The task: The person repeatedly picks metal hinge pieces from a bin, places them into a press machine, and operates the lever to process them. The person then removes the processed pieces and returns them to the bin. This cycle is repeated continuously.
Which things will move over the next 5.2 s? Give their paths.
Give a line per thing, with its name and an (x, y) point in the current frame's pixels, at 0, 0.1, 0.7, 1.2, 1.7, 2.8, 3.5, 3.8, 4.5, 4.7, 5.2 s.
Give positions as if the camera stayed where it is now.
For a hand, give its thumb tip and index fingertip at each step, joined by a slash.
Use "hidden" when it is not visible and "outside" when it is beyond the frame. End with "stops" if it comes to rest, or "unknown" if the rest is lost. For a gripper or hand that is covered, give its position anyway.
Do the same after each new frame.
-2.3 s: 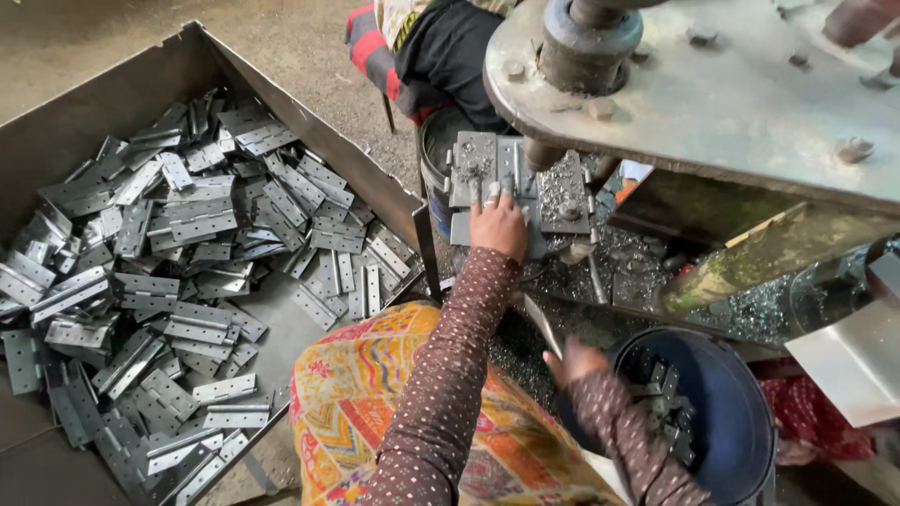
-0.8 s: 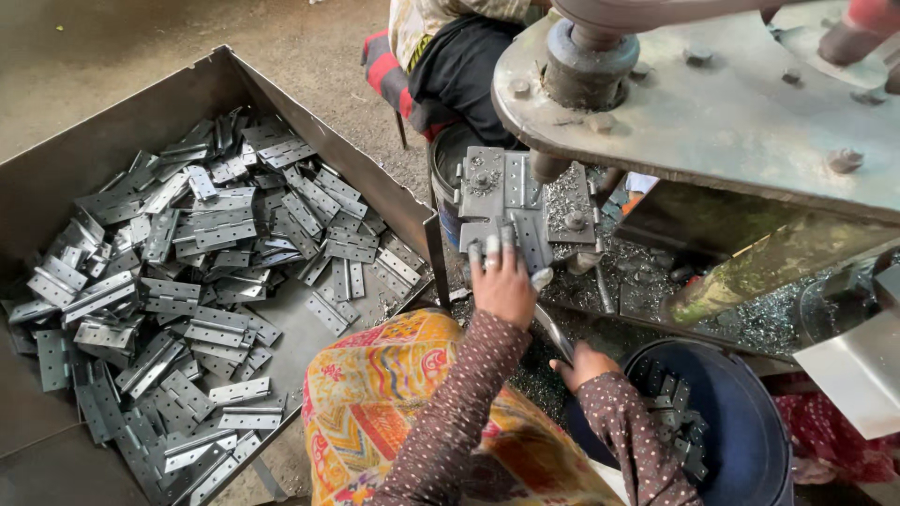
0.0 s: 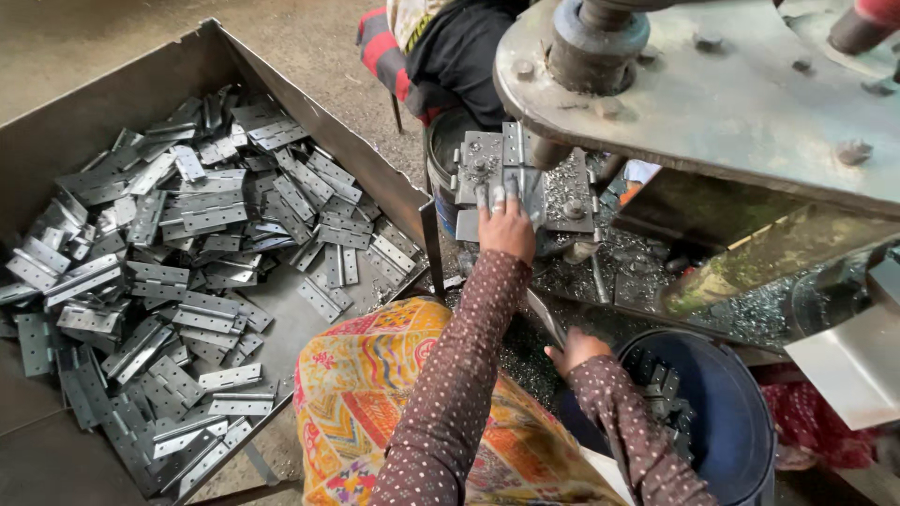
metal press lever handle: (547, 319) (541, 335) (541, 344) (542, 341) (546, 330) (544, 330) (549, 322) (547, 339) stops
steel hinge: (523, 194) (522, 198) (519, 187) (522, 175) hidden hidden hidden hidden hidden hidden hidden
steel hinge: hidden hidden hidden hidden (542, 269) (520, 212) (518, 212) (525, 212) (521, 200) (525, 200) (521, 183)
left hand: (520, 223)/(515, 207) (521, 223)/(513, 206) (519, 226)/(513, 217) (520, 219)/(514, 217) (527, 273)/(530, 257) (521, 238)/(515, 228) (523, 241)/(518, 235) (525, 248)/(519, 237) (519, 243)/(514, 233) (520, 241)/(514, 235) (518, 229)/(513, 225)
right hand: (548, 360)/(572, 360) (544, 365)/(562, 364) (541, 368)/(559, 360) (536, 377)/(556, 371) (544, 357)/(568, 351) (545, 358)/(566, 352) (546, 349)/(570, 344) (546, 361)/(566, 360) (542, 365)/(561, 361) (547, 369)/(570, 354) (544, 363)/(567, 354)

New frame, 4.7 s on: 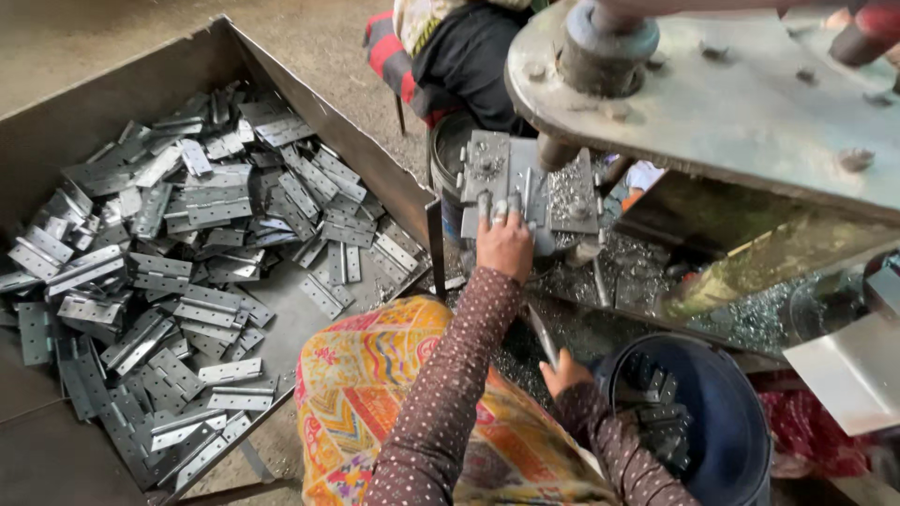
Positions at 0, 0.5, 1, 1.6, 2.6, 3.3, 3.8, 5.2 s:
metal press lever handle: (543, 336) (546, 333) (549, 335) (562, 329) (553, 326) (548, 325) (544, 335) (548, 334)
steel hinge: (527, 194) (524, 177) (524, 172) hidden hidden hidden hidden hidden
steel hinge: hidden hidden hidden (323, 283) (500, 224) (526, 200) (525, 205) (526, 164)
left hand: (521, 235)/(516, 230) (520, 223)/(515, 219) (519, 219)/(517, 221) (343, 255)/(328, 246) (511, 261)/(491, 231) (527, 239)/(519, 224) (523, 241)/(515, 220) (522, 213)/(520, 210)
right hand: (544, 364)/(567, 349) (541, 358)/(564, 350) (547, 361)/(572, 350) (557, 356)/(584, 356) (553, 362)/(579, 356) (549, 361)/(570, 355) (543, 363)/(563, 360) (540, 367)/(560, 363)

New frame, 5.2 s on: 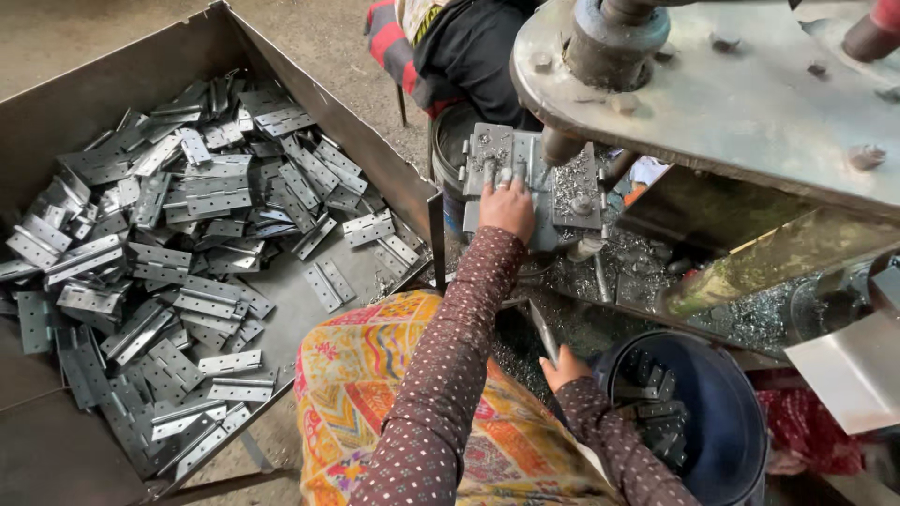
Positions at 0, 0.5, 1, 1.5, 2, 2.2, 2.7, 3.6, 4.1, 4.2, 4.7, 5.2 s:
metal press lever handle: (544, 332) (548, 329) (551, 320) (539, 346) (532, 342) (538, 336) (536, 328) (545, 330) (550, 338) (561, 338) (565, 333) (551, 333)
steel hinge: hidden (551, 265) (518, 209) (527, 214) (520, 208) (525, 210) (518, 203) (528, 180) (529, 164) stops
steel hinge: (368, 229) (368, 229) (368, 229) (368, 229) (368, 229) (368, 229) (368, 229) (368, 229) (368, 229) (368, 229) (362, 222) (418, 200)
left hand: (523, 211)/(521, 208) (540, 274)/(540, 262) (523, 242)/(505, 217) (527, 243)/(522, 228) (525, 241)/(518, 231) (524, 239)/(519, 231) (518, 230)/(513, 222) (524, 217)/(521, 210) (483, 219)/(484, 199) (415, 215)/(403, 192) (373, 228)/(375, 222) (407, 207)/(398, 185)
right hand: (536, 363)/(556, 360) (544, 354)/(570, 347) (545, 352)/(573, 347) (537, 368)/(559, 362) (534, 359)/(551, 353) (537, 363)/(560, 357) (536, 356)/(560, 349) (544, 356)/(565, 350) (541, 365)/(562, 359) (556, 365)/(578, 366) (555, 364)/(575, 367) (547, 360)/(573, 359)

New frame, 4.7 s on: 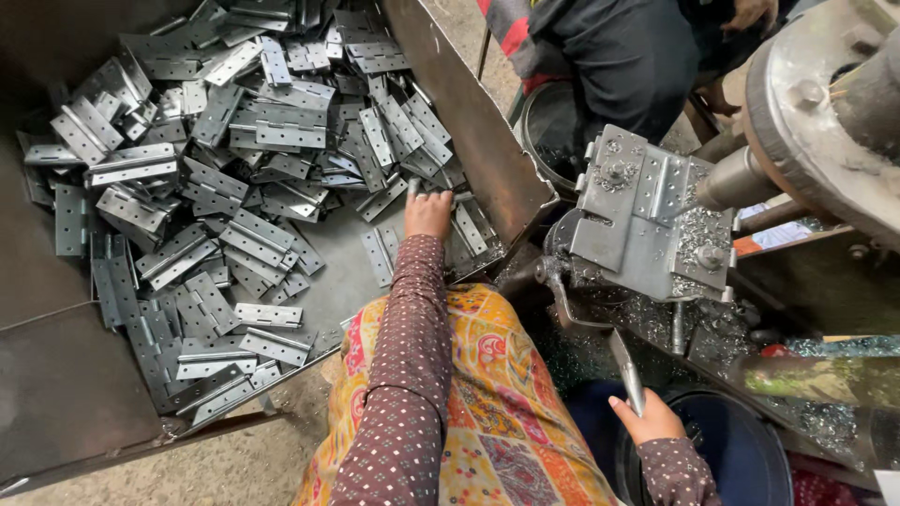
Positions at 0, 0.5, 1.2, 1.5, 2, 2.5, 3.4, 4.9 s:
metal press lever handle: (627, 370) (615, 368) (598, 366) (601, 358) (602, 349) (599, 344) (611, 353) (593, 356)
steel hinge: (430, 194) (555, 223) (652, 237) (649, 242) (653, 215) (653, 211) hidden hidden
left hand: (440, 203)/(443, 195) (532, 224)/(529, 196) (637, 266)/(630, 240) (638, 263)/(630, 240) (639, 257)/(624, 248) (626, 256)/(618, 250) (635, 275)/(630, 270) (635, 277)/(628, 260)
right hand: (610, 400)/(628, 406) (605, 397)/(631, 400) (593, 392)/(612, 391) (595, 392)/(617, 395) (595, 394)/(617, 396) (591, 382)/(612, 379) (605, 388)/(629, 387) (588, 383)/(609, 377)

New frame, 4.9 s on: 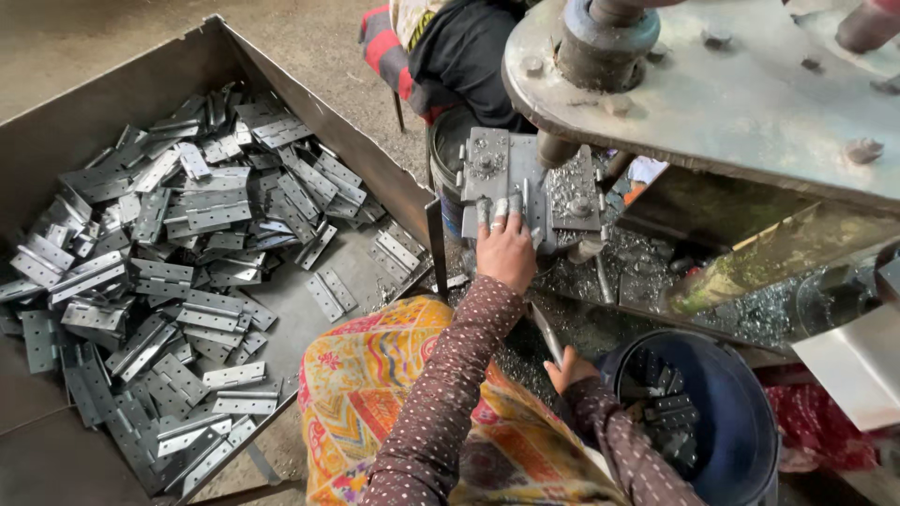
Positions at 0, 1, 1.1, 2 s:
metal press lever handle: (546, 333) (551, 331) (549, 334) (573, 339)
steel hinge: (526, 202) (527, 181) (526, 170) (560, 173)
left hand: (526, 242)/(520, 231) (520, 228)/(520, 226) (526, 216)/(523, 214) (400, 244)/(408, 240)
right hand: (547, 358)/(567, 349) (548, 366)/(572, 367) (549, 366)/(571, 366) (565, 366)/(585, 366)

